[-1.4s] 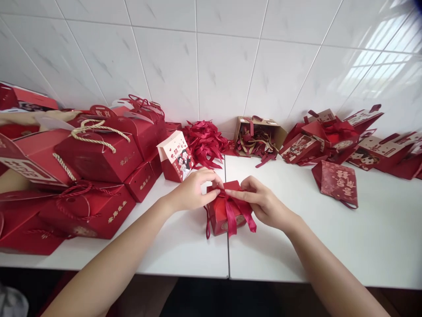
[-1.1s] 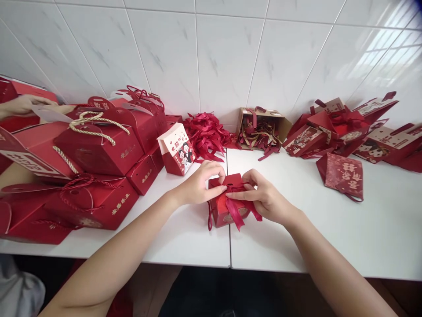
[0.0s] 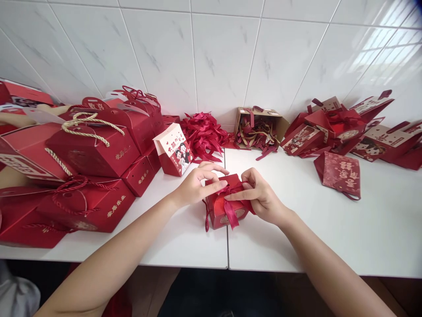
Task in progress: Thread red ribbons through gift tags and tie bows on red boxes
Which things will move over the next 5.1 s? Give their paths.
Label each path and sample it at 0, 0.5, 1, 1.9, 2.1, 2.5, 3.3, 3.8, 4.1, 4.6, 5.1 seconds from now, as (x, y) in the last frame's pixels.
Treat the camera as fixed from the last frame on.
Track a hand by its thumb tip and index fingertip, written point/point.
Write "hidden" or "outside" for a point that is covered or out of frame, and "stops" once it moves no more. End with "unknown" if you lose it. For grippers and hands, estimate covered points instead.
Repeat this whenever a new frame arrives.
small red gift box with ribbon bow: (226, 203) (226, 202) (227, 203) (229, 202) (227, 203) (227, 200) (226, 208) (226, 206) (278, 172) (320, 160) (320, 160)
left hand: (226, 184)/(216, 194) (228, 185)/(221, 186) (234, 183)/(219, 191) (229, 180)/(214, 190) (226, 183)/(210, 190) (226, 182)/(210, 187) (232, 191)/(207, 190) (224, 178)/(215, 183) (220, 173)/(217, 167) (209, 167)/(202, 155) (172, 147)/(148, 130)
right hand: (243, 189)/(225, 201) (243, 189)/(225, 201) (242, 181)/(246, 184) (243, 179)/(246, 183) (241, 182)/(247, 193) (242, 182)/(247, 193) (243, 181)/(249, 194) (242, 227)/(234, 166) (280, 180)/(292, 156) (264, 167)/(279, 155) (224, 162)/(228, 149)

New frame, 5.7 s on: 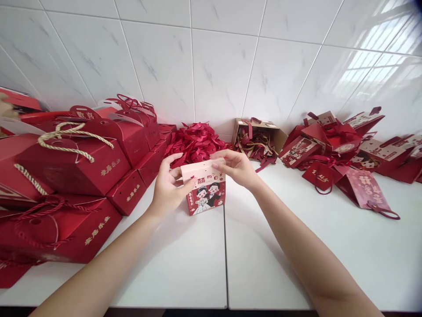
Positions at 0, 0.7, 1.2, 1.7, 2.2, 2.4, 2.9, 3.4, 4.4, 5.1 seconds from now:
bride-and-groom favor box: (204, 187) (207, 187) (206, 186) (206, 187) (202, 186) (201, 174) (201, 174) (201, 174) (221, 165) (261, 155)
dark red handle strap: hidden hidden hidden (276, 132) (243, 162) (222, 179) (213, 193) (201, 202) (290, 156) (350, 185)
left hand: (198, 179)/(185, 158) (204, 182)/(204, 177) (203, 183)/(204, 177) (202, 183)/(202, 177) (187, 188)/(189, 174) (189, 196)/(198, 191) (190, 198)/(199, 197) (190, 190)/(197, 195) (217, 148)/(200, 119) (261, 122)/(264, 123)
right hand: (212, 166)/(211, 157) (251, 157)/(252, 163) (264, 155)/(267, 155) (270, 131)/(271, 133) (230, 186)/(232, 185) (211, 197)/(211, 200) (204, 198)/(202, 207) (209, 190)/(196, 202) (262, 148)/(258, 147) (279, 142)/(278, 140)

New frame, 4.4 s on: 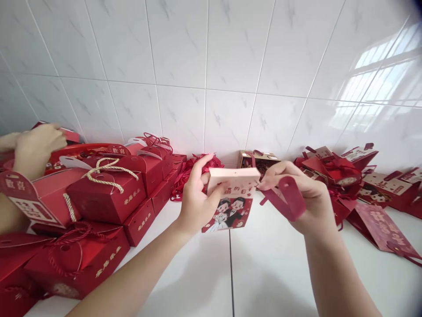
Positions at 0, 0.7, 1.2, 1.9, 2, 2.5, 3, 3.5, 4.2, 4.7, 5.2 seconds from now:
bride-and-groom favor box: (231, 200) (263, 196) (262, 196) (270, 199) (267, 206) (247, 219) (258, 212) (273, 202) (272, 198) (273, 205) (274, 206)
dark red handle strap: (287, 198) (331, 227) (323, 212) (334, 185) (309, 157) (246, 179) (244, 189) (259, 200) (265, 220) (289, 248) (297, 250)
left hand: (228, 185)/(215, 161) (261, 174)/(263, 176) (259, 173)/(260, 174) (267, 184)/(270, 184) (264, 179)/(265, 182) (240, 175)/(244, 156) (254, 186)/(262, 179) (257, 201)/(267, 184) (259, 210)/(267, 201) (255, 217)/(269, 216) (254, 215)/(266, 233)
right hand: (265, 188)/(261, 190) (277, 187)/(274, 187) (272, 188)/(270, 186) (275, 185)/(308, 156) (273, 180)/(288, 166) (250, 197)/(266, 192) (259, 206)/(276, 207) (269, 207)/(299, 215) (275, 209)/(303, 219) (281, 222)/(315, 219) (286, 221)/(275, 211)

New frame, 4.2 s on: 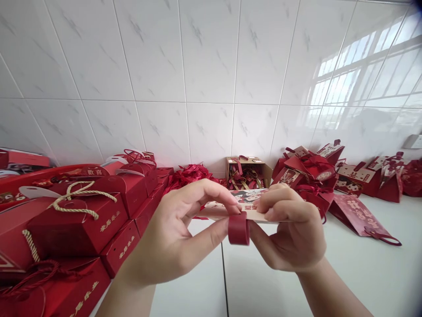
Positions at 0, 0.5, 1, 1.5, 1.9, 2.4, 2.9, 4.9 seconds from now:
bride-and-groom favor box: (245, 206) (245, 213) (245, 214) (238, 225) (237, 221) (234, 226) (209, 250) hidden
dark red handle strap: (238, 229) (257, 255) (263, 256) (249, 216) (244, 212) (243, 206) (216, 188) hidden
left hand: (233, 220)/(238, 210) (230, 227)/(235, 226) (227, 226)/(233, 244) (228, 215)/(230, 205) (230, 212)/(230, 207) (231, 207)/(224, 195) (196, 188)/(186, 156) (161, 198)/(153, 175)
right hand: (250, 216)/(270, 224) (254, 229)/(276, 223) (257, 227)/(243, 219) (245, 219)/(257, 225) (239, 217)/(256, 223) (236, 213)/(249, 220) (235, 207)/(242, 222) unknown

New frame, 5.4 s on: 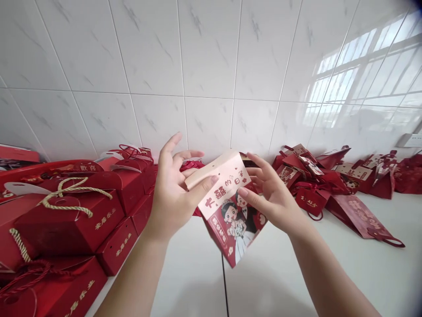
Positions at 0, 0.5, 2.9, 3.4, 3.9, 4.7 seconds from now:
bride-and-groom favor box: (228, 208) (231, 219) hidden hidden (190, 221) hidden
tan handle strap: hidden hidden (237, 163) (244, 167) (256, 173) (255, 207)
left hand: (215, 176)/(179, 134) (220, 169)/(205, 158) unknown
right hand: (240, 189)/(248, 154) (247, 180)/(246, 166) (230, 171)/(233, 168) (246, 163)/(248, 162) (262, 162)/(262, 163) (275, 202)/(254, 205)

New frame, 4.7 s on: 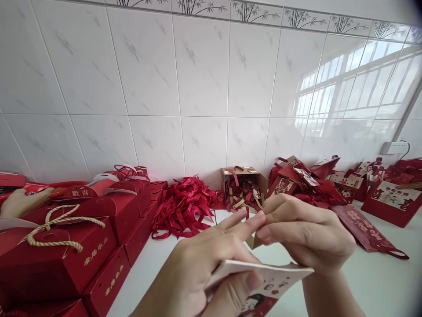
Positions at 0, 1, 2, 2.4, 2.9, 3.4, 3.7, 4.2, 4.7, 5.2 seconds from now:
bride-and-groom favor box: hidden (230, 236) (250, 221) (240, 232) (238, 240) (242, 230) (241, 230) (240, 224) (242, 230) (247, 234)
tan handle strap: (258, 238) (241, 253) (222, 222) (194, 216) (224, 282) (218, 268) (216, 269) (221, 261) (231, 286) (244, 292)
right hand: (276, 230)/(257, 237) (249, 229)/(241, 244) (252, 203)/(273, 204) (237, 220)/(255, 215) (239, 264)/(258, 248) (235, 254)/(255, 245) (237, 255)/(256, 244) (237, 249)/(257, 243) (252, 256)/(276, 247) (260, 260)/(282, 244)

